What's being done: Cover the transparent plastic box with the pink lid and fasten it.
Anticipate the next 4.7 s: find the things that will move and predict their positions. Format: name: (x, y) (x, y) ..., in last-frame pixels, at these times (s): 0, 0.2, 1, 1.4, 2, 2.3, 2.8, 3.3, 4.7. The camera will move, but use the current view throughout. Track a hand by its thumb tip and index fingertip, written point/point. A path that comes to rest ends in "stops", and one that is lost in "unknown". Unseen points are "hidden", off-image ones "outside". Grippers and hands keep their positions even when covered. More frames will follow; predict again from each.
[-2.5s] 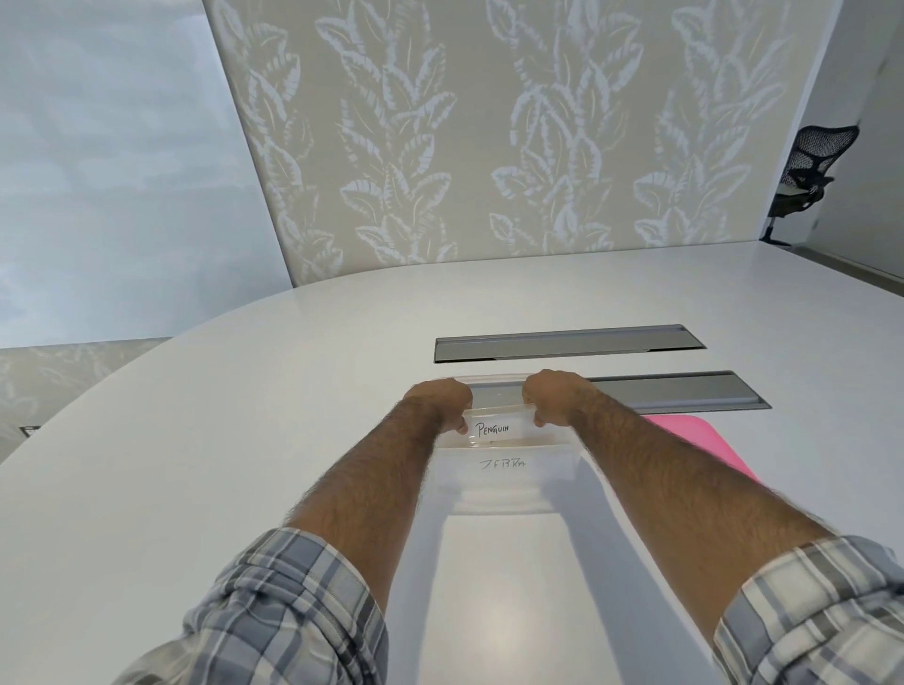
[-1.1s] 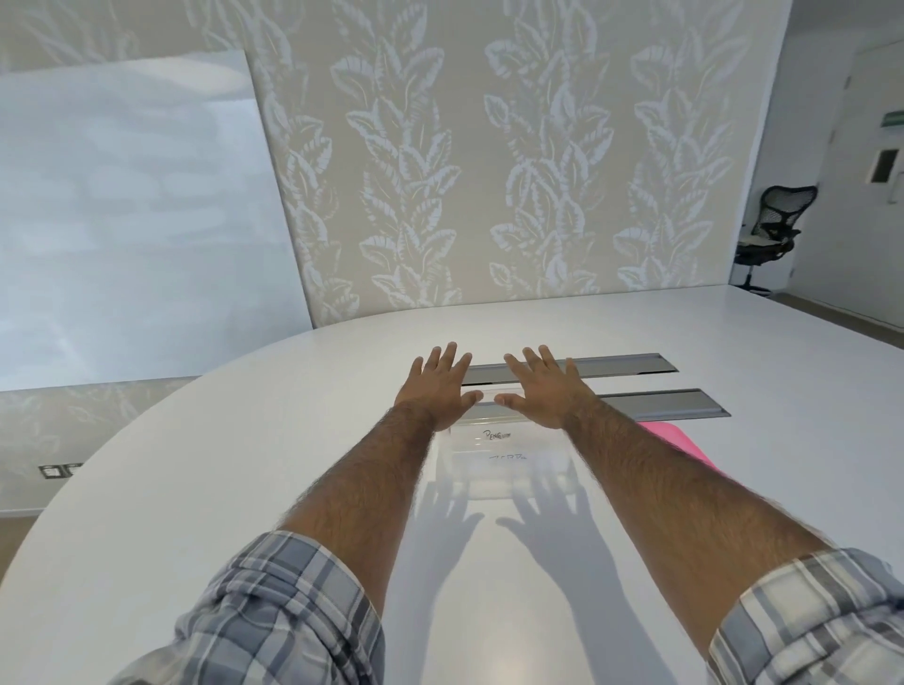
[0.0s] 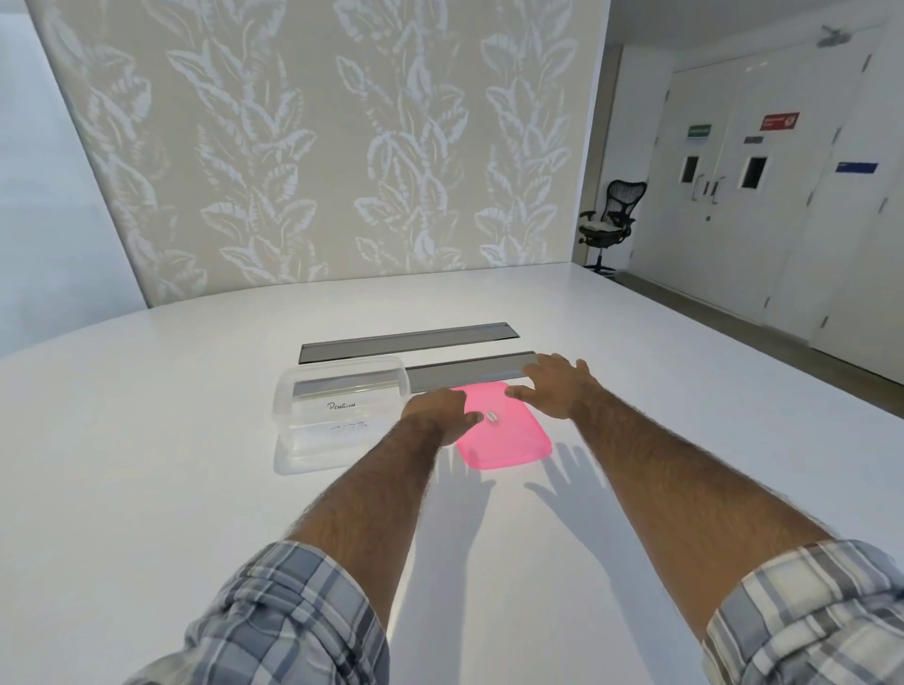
pink plastic lid: (496, 424) (496, 424) (497, 421) (504, 398) (467, 330) (417, 335) (347, 354) (329, 366) (346, 385)
left hand: (478, 413)/(460, 402) (485, 430)/(463, 421) (475, 428)/(455, 430) (479, 414)/(476, 410) (456, 348)/(447, 340) (378, 328)/(382, 332) (264, 347)/(265, 367) (250, 384)/(249, 383) (275, 404)/(271, 405)
right hand: (508, 390)/(527, 375) (511, 401)/(528, 389) (522, 416)/(531, 415) (536, 402)/(544, 403) (496, 354)/(500, 360) (466, 354)/(462, 343) (412, 338)/(403, 322) (380, 347)/(386, 346) (402, 361)/(404, 360)

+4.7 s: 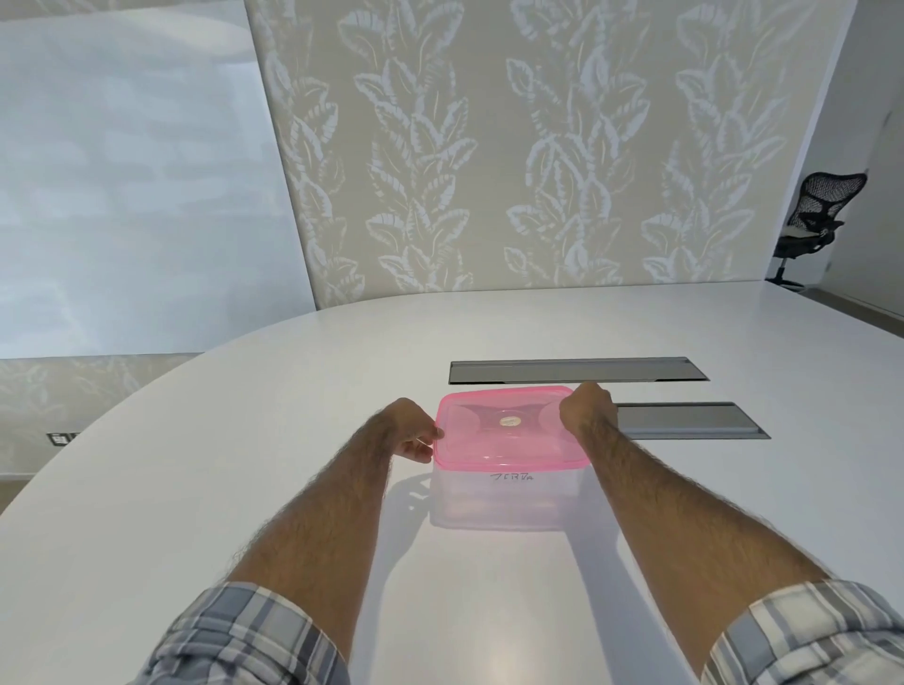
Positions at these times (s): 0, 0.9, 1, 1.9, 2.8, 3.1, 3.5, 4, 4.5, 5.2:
left hand: (436, 439)/(430, 438) (456, 389)/(448, 399) (456, 389)/(448, 398) (451, 387)/(445, 395) (511, 407)/(477, 385) (511, 408)/(478, 384) (512, 408)/(478, 384) (511, 410)/(477, 385) (507, 405)/(477, 382) (502, 404)/(468, 376)
right hand: (578, 407)/(578, 404) (575, 401)/(576, 402) (573, 395)/(577, 398) (564, 379)/(569, 388) (577, 389)/(587, 417) (583, 395)/(590, 422) (581, 390)/(588, 421) (578, 390)/(581, 410) (551, 376)/(556, 392) (533, 358)/(549, 380)

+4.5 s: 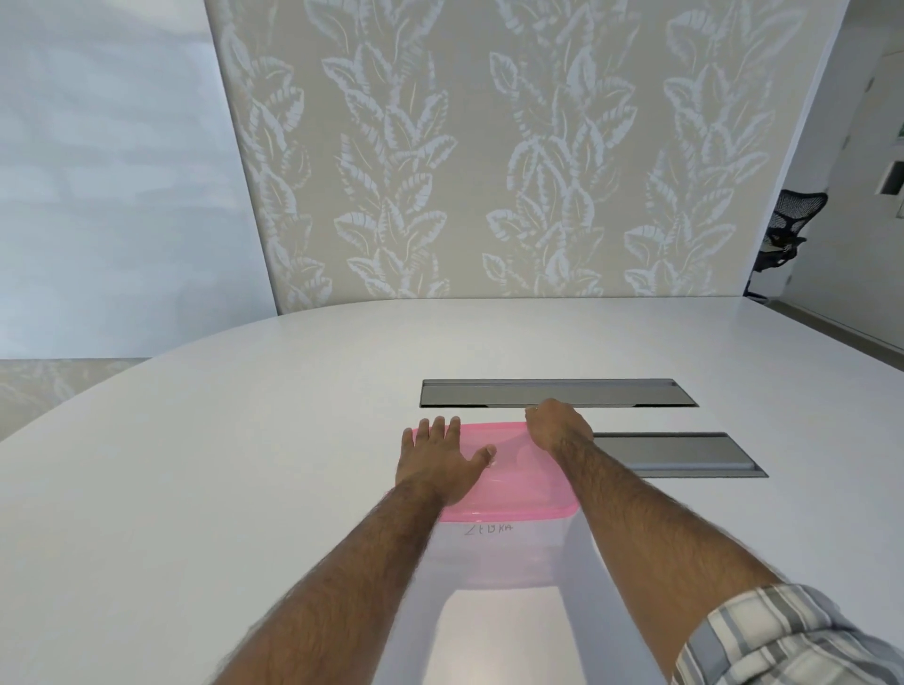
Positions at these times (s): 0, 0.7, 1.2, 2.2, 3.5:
left hand: (486, 446)/(451, 414) (480, 445)/(440, 408) (481, 447)/(440, 409) (478, 446)/(439, 412) (467, 453)/(433, 418)
right hand: (535, 409)/(540, 426) (516, 387)/(532, 410) (530, 424)/(525, 436) (523, 408)/(522, 417) (496, 447)/(527, 421)

